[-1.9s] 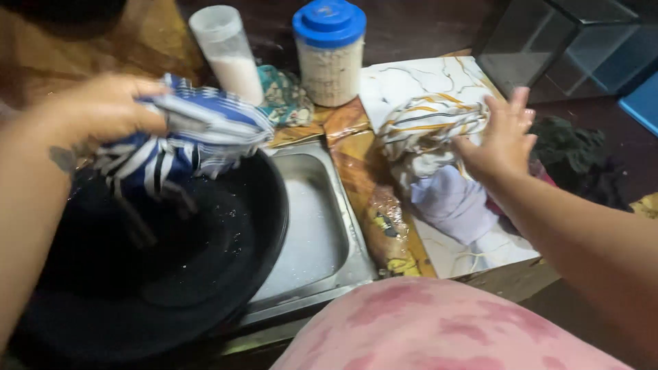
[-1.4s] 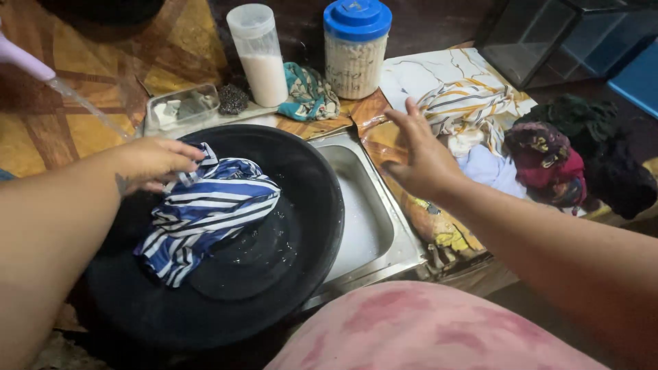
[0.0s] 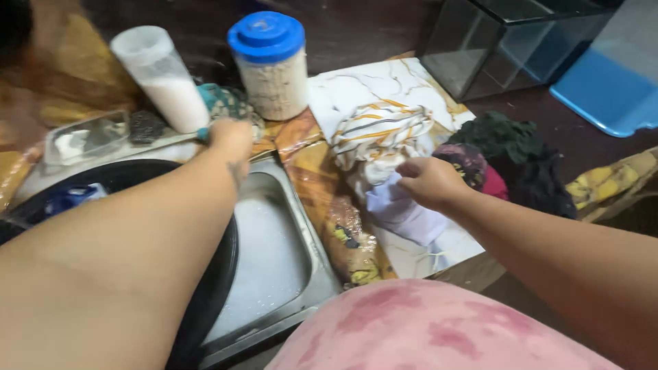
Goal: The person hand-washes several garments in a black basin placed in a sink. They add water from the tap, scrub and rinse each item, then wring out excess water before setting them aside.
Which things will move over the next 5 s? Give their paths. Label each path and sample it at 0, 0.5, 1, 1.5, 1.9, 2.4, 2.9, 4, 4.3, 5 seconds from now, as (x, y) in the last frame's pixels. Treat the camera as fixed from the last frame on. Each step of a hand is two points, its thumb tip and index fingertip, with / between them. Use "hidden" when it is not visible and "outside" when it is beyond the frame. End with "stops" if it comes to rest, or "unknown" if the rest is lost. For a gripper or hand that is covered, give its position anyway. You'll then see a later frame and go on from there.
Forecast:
white garment with yellow stripes: (382, 132) (382, 132) (378, 94) (206, 105) (171, 243) (189, 180) stops
lavender garment: (405, 211) (405, 211) (405, 211) (405, 211) (405, 211) (405, 211) (405, 211) (400, 186) (406, 188) (364, 168)
peach garment: hidden hidden hidden (389, 135) (389, 135) (389, 135) (389, 135) (389, 135) (386, 126) (343, 107)
white garment: (380, 170) (380, 170) (380, 170) (380, 170) (380, 170) (380, 170) (380, 170) (380, 170) (413, 146) (365, 117)
small off-white cloth: (362, 183) (362, 183) (362, 183) (362, 183) (362, 183) (362, 183) (362, 183) (362, 183) (380, 172) (338, 174)
left hand: (244, 130)/(249, 131) (392, 150)/(352, 93) (371, 92)/(352, 78) (171, 70)/(137, 62) (152, 187)/(145, 208) (54, 189)/(60, 193) (93, 212)/(101, 212) (397, 134)/(352, 115) (402, 173)/(370, 127) (359, 140)/(328, 122)
right hand: (403, 183)/(403, 171) (420, 163)/(425, 126) (417, 131)/(434, 104) (244, 149)/(237, 151) (174, 184)/(189, 178) (223, 197)/(223, 188) (275, 200)/(273, 196) (406, 223)/(421, 157) (412, 232)/(421, 167) (368, 194)/(364, 144)

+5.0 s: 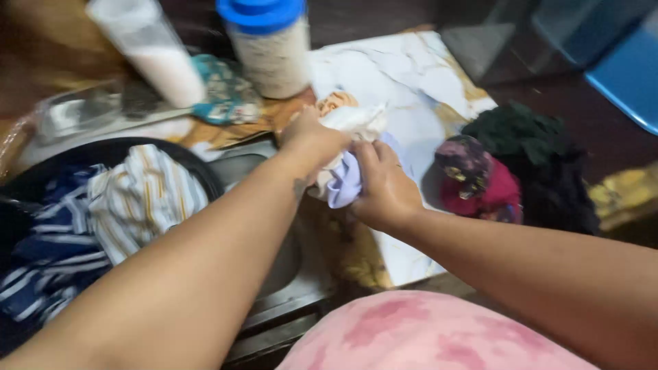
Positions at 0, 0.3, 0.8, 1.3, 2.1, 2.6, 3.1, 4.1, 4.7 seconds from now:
lavender garment: (347, 177) (215, 181) (85, 216) (136, 237) (152, 251) stops
peach garment: (334, 104) (182, 92) (61, 157) (48, 180) (50, 174) stops
white garment: (355, 120) (192, 110) (51, 186) (58, 219) outside stops
small off-white cloth: (321, 180) (180, 185) (77, 241) (93, 254) (110, 240) stops
left hand: (350, 142)/(320, 118) (200, 131)/(200, 119) (80, 200)/(69, 174) (39, 239)/(47, 222) (42, 209)/(50, 215) (22, 140)/(20, 129) outside (2, 158)/(22, 142) (9, 174)/(33, 156)
right hand: (351, 204)/(352, 149) (228, 198)/(214, 147) (106, 236)/(82, 151) (160, 302)/(141, 252) (63, 257)/(81, 244) outside/(8, 220) outside outside outside

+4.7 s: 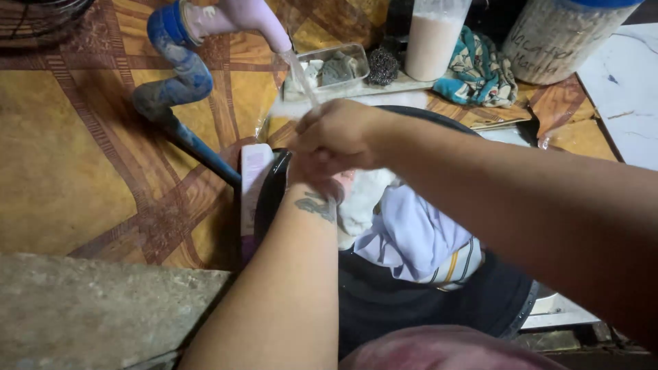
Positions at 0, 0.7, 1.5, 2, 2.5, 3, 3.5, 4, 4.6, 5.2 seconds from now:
small off-white cloth: (347, 190) (355, 174) (332, 183) (356, 163) (345, 176) (357, 168) (342, 141) (349, 170) (348, 147) (353, 158)
left hand: (305, 130)/(323, 115) (357, 172)/(340, 163) (326, 99)/(342, 104) (340, 132)/(350, 124) (331, 166)/(324, 151) (343, 136)/(327, 130) (348, 124)/(352, 111) (341, 122)/(336, 129) (315, 109)/(332, 109) (340, 120)/(357, 130)
right hand: (302, 139)/(298, 137) (349, 130)/(353, 127) (287, 128)/(297, 133) (370, 108)/(380, 99) (360, 152)/(361, 143) (341, 142)/(328, 124) (323, 109)/(320, 112) (365, 121)/(376, 115) (331, 105)/(329, 103) (336, 98)/(348, 104)

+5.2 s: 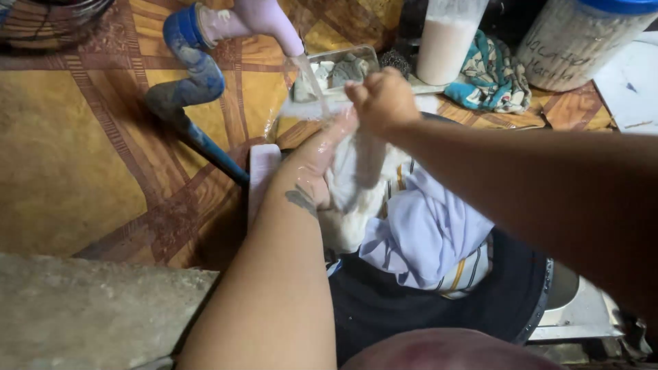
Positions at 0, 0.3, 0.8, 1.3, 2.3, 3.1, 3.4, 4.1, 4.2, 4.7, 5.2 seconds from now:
small off-white cloth: (360, 159) (358, 157) (355, 143) (337, 159) (318, 182) (346, 151) (349, 151) (346, 147) (341, 138) (340, 132) (358, 147)
left hand: (348, 121)/(365, 131) (361, 111)/(368, 116) (330, 97)/(349, 112) (326, 94)/(339, 106) (300, 115)/(284, 126) (341, 77)/(349, 84) (300, 81)/(323, 97) (342, 91)/(355, 109) (335, 78)/(348, 87) (315, 93)/(328, 102) (365, 95)/(380, 115)
right hand: (344, 99)/(356, 104) (366, 113)/(345, 94) (317, 108)/(324, 113) (310, 114)/(326, 117) (251, 143)/(286, 136) (352, 109)/(348, 119) (349, 120)/(345, 122) (346, 62)/(327, 100) (356, 75)/(320, 106) (318, 71)/(321, 80) (353, 77)/(362, 92)

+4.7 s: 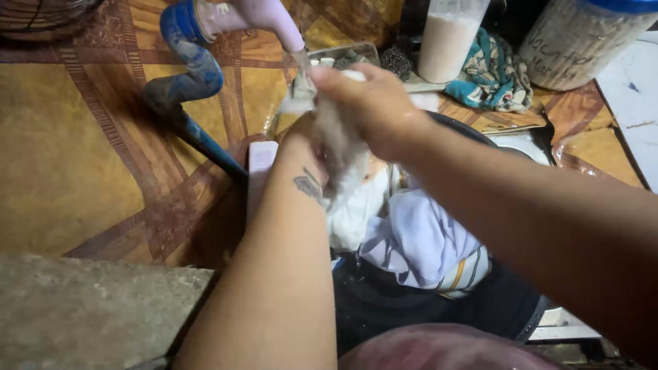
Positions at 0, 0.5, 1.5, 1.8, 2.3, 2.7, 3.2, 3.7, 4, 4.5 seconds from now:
small off-white cloth: (341, 134) (360, 149) (287, 163) (355, 148) (348, 158) (350, 139) (329, 113) (329, 97) (321, 134) (337, 121)
left hand: (316, 94)/(329, 103) (368, 96)/(382, 117) (295, 102)/(299, 111) (318, 106)/(333, 112) (345, 112)/(341, 114) (302, 113)/(299, 96) (313, 70)/(337, 53) (275, 84)/(303, 67) (293, 153)/(325, 142) (289, 102)/(278, 95)
right hand: (320, 71)/(323, 80) (356, 78)/(364, 93) (252, 159)/(296, 164) (342, 99)/(356, 103) (360, 190)/(346, 126) (369, 154)/(385, 140) (356, 91)/(313, 81) (371, 61)/(325, 92) (305, 114)/(298, 85) (350, 72)/(337, 82)

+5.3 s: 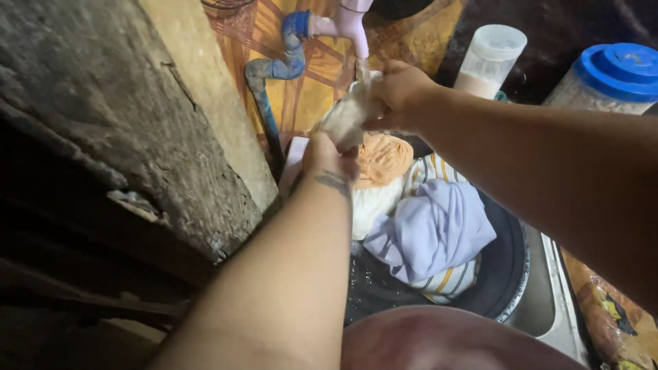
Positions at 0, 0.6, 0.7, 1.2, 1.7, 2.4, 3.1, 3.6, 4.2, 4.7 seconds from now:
lavender garment: (432, 230) (432, 230) (432, 230) (432, 230) (432, 230) (432, 230) (432, 230) (464, 223) (388, 258) (385, 258)
small off-white cloth: (350, 115) (357, 106) (366, 107) (387, 122) (404, 138) (446, 175) (610, 242) outside stops
left hand: (324, 127)/(337, 119) (324, 116)/(352, 105) (325, 104)/(353, 93) (377, 84)/(386, 91) (409, 105)/(423, 99) (455, 184)/(457, 164) (617, 242)/(605, 229) (459, 254)/(460, 225) (375, 305)/(383, 271) (383, 293)/(381, 264)
right hand: (358, 82)/(355, 80) (372, 80)/(364, 69) (391, 73)/(381, 77) (395, 88)/(406, 77) (398, 112)/(391, 126) (491, 165)/(482, 169) outside (552, 190)/(562, 178) (408, 274)/(393, 266) (409, 278)/(387, 235)

